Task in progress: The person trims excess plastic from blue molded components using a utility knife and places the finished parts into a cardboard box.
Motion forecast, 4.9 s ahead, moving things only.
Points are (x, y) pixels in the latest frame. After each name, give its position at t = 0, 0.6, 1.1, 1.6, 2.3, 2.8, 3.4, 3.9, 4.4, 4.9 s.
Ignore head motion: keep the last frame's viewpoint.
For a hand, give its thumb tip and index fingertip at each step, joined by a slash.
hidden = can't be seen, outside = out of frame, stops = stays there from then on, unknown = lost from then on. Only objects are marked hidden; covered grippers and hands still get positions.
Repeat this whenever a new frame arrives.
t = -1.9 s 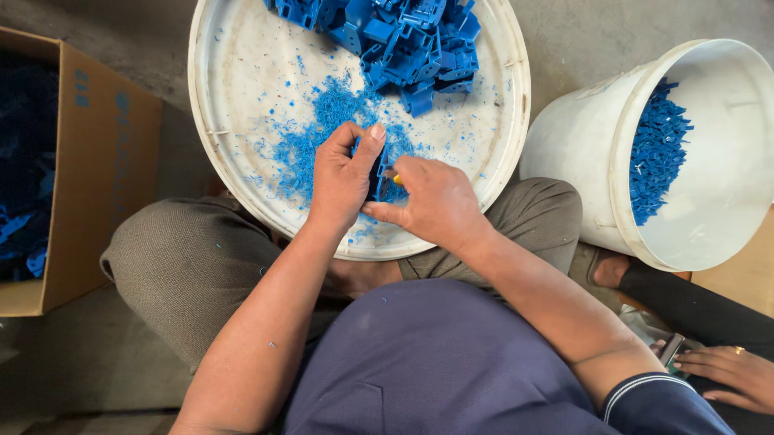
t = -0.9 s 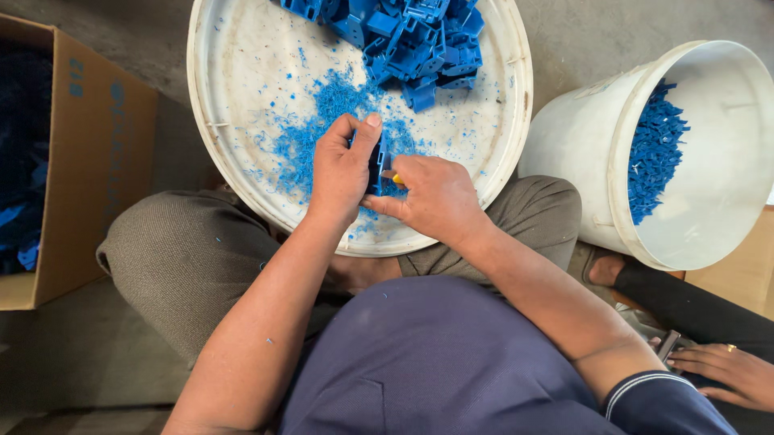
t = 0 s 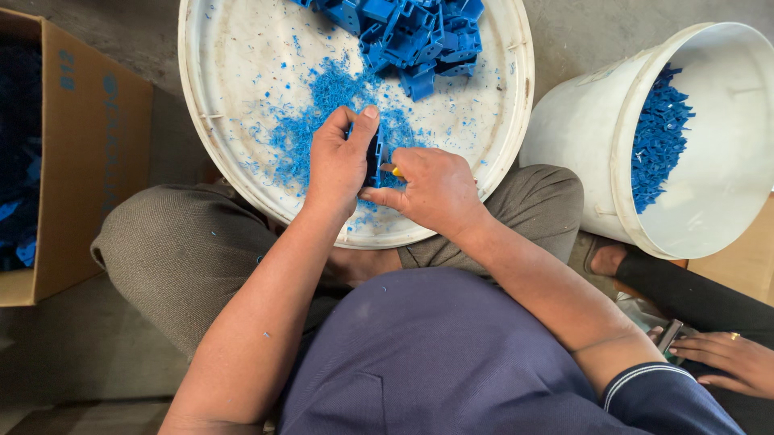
yellow utility knife: (397, 172) (395, 172) (395, 182) (402, 169) (407, 158) (400, 162) (396, 152) (392, 143) (408, 188) (409, 161)
left hand: (370, 109)/(365, 139) (370, 110)/(363, 138) (354, 108)/(355, 135) (330, 110)/(345, 124) (368, 113)/(360, 132) (370, 114)/(358, 135) (361, 110)/(354, 130) (370, 117)/(366, 136) (362, 111)/(360, 131) (350, 99)/(357, 135)
right hand: (364, 201)/(401, 179) (364, 199)/(401, 178) (363, 193)/(404, 188) (372, 174)/(404, 182) (370, 192)/(401, 163) (368, 190)/(404, 167) (399, 164)/(404, 175) (394, 139)/(406, 142) (381, 204)/(399, 181) (374, 193)/(404, 161)

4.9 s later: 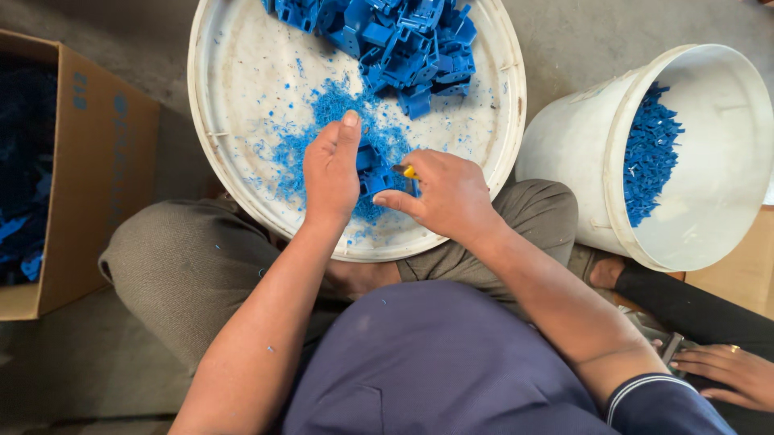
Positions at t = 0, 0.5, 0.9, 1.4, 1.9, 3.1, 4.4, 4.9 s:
yellow utility knife: (409, 173) (404, 182) (407, 195) (413, 175) (407, 167) (376, 195) (374, 209) (379, 205)
left hand: (352, 117)/(359, 150) (356, 115)/(358, 156) (347, 118)/(359, 147) (336, 119)/(360, 137) (374, 139)/(368, 142) (353, 144)/(344, 152) stops
right hand: (376, 205)/(405, 174) (377, 204)/(410, 187) (379, 207)/(412, 203) (386, 187)/(395, 177) (389, 172)/(400, 176) (385, 214)/(389, 212) (386, 227)/(380, 207) (389, 227)/(391, 218)

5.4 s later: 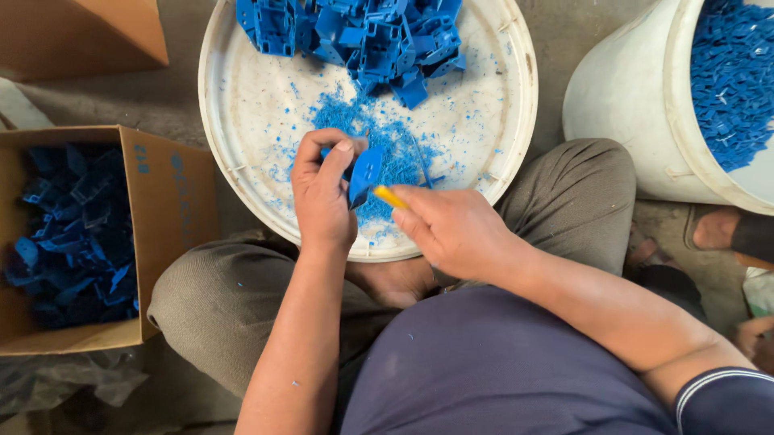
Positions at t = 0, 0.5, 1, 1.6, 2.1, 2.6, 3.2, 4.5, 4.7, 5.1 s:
blue molded plastic component: (363, 175) (352, 175) (366, 180) (364, 180) (364, 177) (365, 179) (364, 177) (378, 187) (381, 194) (384, 197)
yellow utility knife: (391, 197) (394, 186) (387, 198) (393, 192) (387, 194) (391, 190) (388, 194) (412, 198) (416, 204) (408, 206)
left hand: (348, 147)/(347, 140) (337, 153)/(331, 155) (351, 162)/(345, 164) (348, 159)/(343, 166) (347, 158)/(341, 166) (348, 157)/(342, 168) (346, 154)/(340, 167) (417, 226)/(389, 163) (418, 232)/(397, 177) (422, 227)/(400, 182)
right hand: (398, 216)/(391, 193) (403, 204)/(403, 205) (395, 211)/(386, 216) (400, 211)/(394, 204) (396, 214)/(400, 204) (399, 211)/(404, 201) (399, 211)/(401, 200) (421, 207)/(414, 191) (417, 215)/(419, 199) (416, 217)/(417, 200)

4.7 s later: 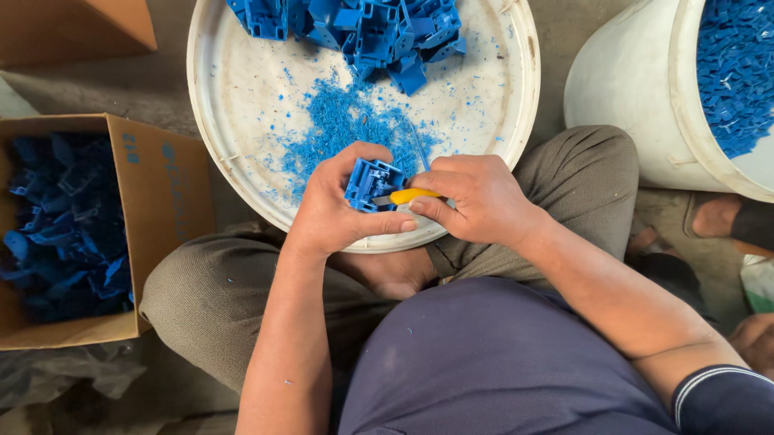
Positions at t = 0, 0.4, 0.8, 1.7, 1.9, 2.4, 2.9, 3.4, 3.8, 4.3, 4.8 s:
yellow utility knife: (411, 196) (403, 197) (400, 185) (405, 175) (408, 183) (406, 186) (405, 187) (402, 175) stops
left hand: (413, 225)/(390, 168) (417, 220)/(393, 173) (421, 208)/(386, 166) (424, 197)/(374, 155) (414, 203)/(369, 153) (418, 210)/(383, 164) (420, 210)/(384, 167) (417, 192)/(379, 157) (398, 192)/(382, 161) stops
right hand: (412, 208)/(414, 190) (411, 209)/(412, 192) (412, 202)/(411, 182) (412, 189)/(404, 173) (412, 196)/(406, 180) (413, 198)/(409, 181) (413, 201)/(407, 183) (417, 188)/(410, 175) (416, 186)/(420, 182) stops

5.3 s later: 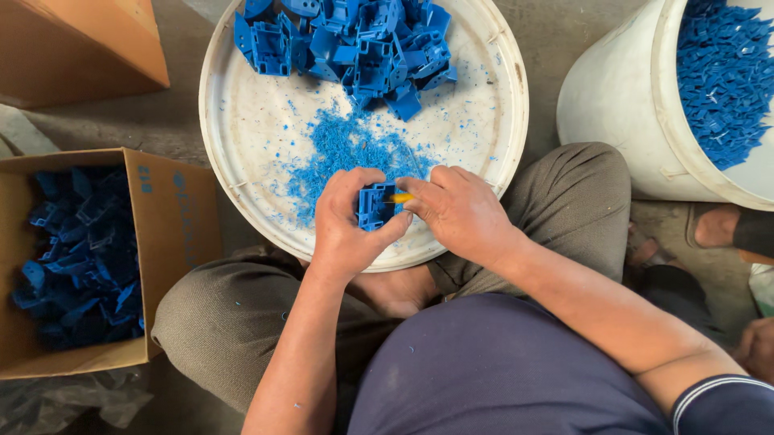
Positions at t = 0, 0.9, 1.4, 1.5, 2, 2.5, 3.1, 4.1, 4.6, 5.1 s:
blue molded plastic component: (379, 205) (384, 202) (385, 204) (385, 205) (378, 199) (378, 203) (381, 204) (379, 216) (368, 206) (395, 191)
yellow utility knife: (403, 197) (404, 194) (403, 195) (403, 196) (404, 192) (406, 199) (405, 203) (402, 225) (438, 175) (414, 183)
left hand: (406, 215)/(381, 183) (426, 213)/(382, 177) (428, 212)/(384, 179) (428, 211)/(384, 178) (424, 207)/(381, 180) (424, 217)/(377, 178) (423, 219)/(386, 182) (413, 241)/(392, 198) (405, 246)/(374, 182) (414, 202)/(387, 162)
right hand: (411, 209)/(400, 183) (418, 199)/(422, 208) (422, 206)/(419, 208) (424, 209)/(419, 208) (418, 205)/(414, 208) (421, 206)/(407, 189) (421, 216)/(416, 209) (417, 230)/(411, 219) (437, 191)/(432, 178) (396, 214)/(403, 171)

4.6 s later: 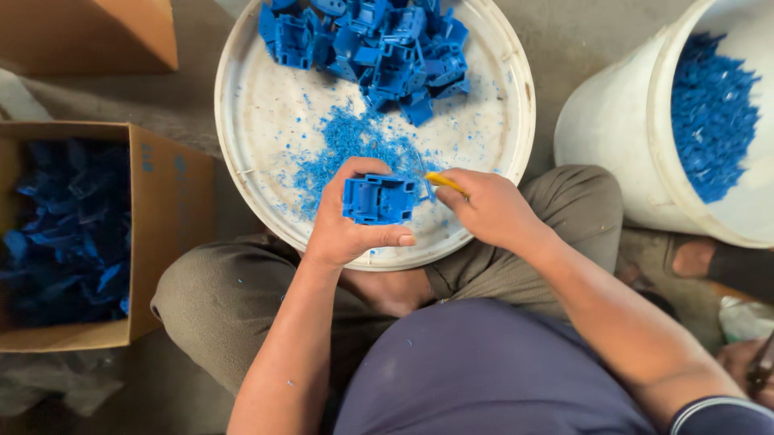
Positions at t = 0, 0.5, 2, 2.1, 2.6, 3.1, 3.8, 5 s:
blue molded plastic component: (379, 199) (402, 191) (392, 183) (393, 184) (382, 177) (382, 176) (383, 195) (390, 205)
yellow utility knife: (443, 181) (424, 183) (431, 171) (431, 173) (448, 170) (436, 180) (429, 178) (436, 190)
left hand: (412, 240)/(386, 178) (418, 203)/(398, 162) (396, 195)/(388, 163) (397, 194)/(388, 162) (397, 192)/(379, 160) (401, 193)/(385, 160) (373, 162)/(390, 159) (382, 168)/(396, 166)
right hand: (441, 196)/(436, 184) (403, 211)/(413, 171) (434, 175)/(438, 176) (435, 176)/(439, 177) (452, 177)/(442, 164) (415, 194)/(411, 174) (427, 183)/(417, 172) (401, 212)/(415, 184)

